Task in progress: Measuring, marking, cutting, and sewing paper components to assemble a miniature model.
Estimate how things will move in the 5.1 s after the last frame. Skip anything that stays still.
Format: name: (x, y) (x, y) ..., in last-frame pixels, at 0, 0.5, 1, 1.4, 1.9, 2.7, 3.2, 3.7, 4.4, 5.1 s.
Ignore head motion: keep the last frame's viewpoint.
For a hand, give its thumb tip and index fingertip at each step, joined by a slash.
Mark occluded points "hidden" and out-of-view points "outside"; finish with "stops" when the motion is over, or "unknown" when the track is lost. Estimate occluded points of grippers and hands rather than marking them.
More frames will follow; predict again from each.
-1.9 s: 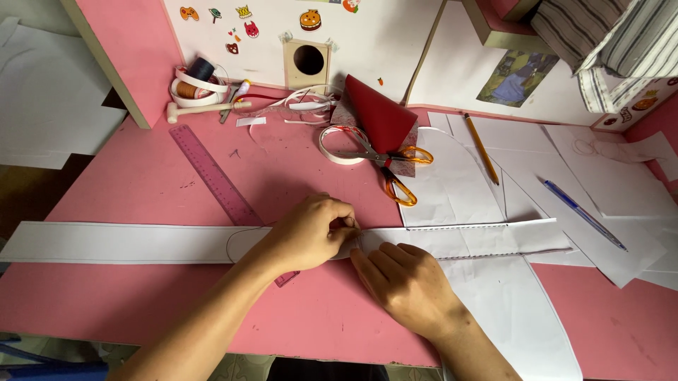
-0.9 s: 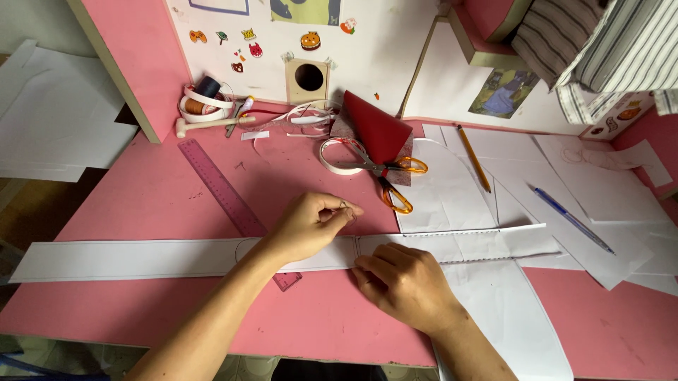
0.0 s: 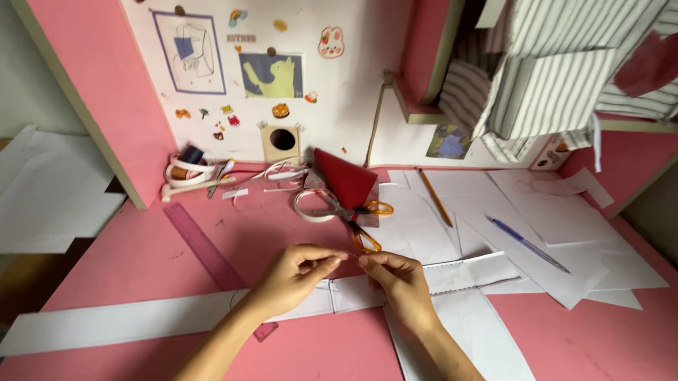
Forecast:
sewing needle with dark thread: (350, 257) (338, 239) (368, 259) (364, 261) (364, 255) (349, 255) (314, 258) (325, 272) (328, 274) (324, 278)
left hand: (337, 257)/(348, 253) (298, 237)/(306, 232) (350, 272)/(358, 237) (341, 264)/(347, 262) (336, 251)/(346, 239) (337, 250)/(341, 250) (311, 259)/(312, 256) (321, 266)/(315, 269) (325, 268)/(321, 270) (319, 274)/(317, 274)
right hand: (362, 258)/(357, 265) (393, 247)/(399, 259) (371, 260)/(373, 266) (368, 260)/(367, 265) (368, 258)/(368, 265) (359, 261)/(357, 265) (338, 298)/(339, 280) (330, 309)/(331, 304) (335, 310)/(334, 296) (333, 315)/(334, 309)

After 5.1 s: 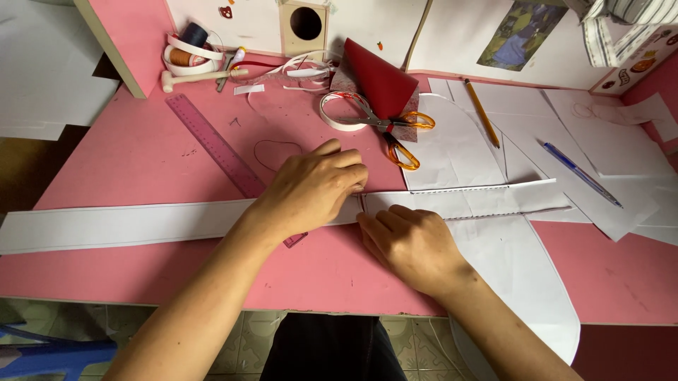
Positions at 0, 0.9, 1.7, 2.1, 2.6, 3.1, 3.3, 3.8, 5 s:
left hand: (354, 188)/(353, 188) (351, 180)/(354, 190) (353, 180)/(354, 189) (357, 185)/(359, 192) (360, 200)/(364, 201) (344, 188)/(342, 194) (347, 189)/(340, 195) (356, 187)/(351, 187) (355, 194)/(347, 197)
right hand: (368, 233)/(369, 226) (377, 213)/(363, 210) (382, 209)/(374, 193) (375, 212)/(368, 205) (365, 218)/(366, 196) (370, 219)/(374, 202) (369, 220)/(373, 202) (363, 220)/(374, 175) (364, 205)/(367, 196)

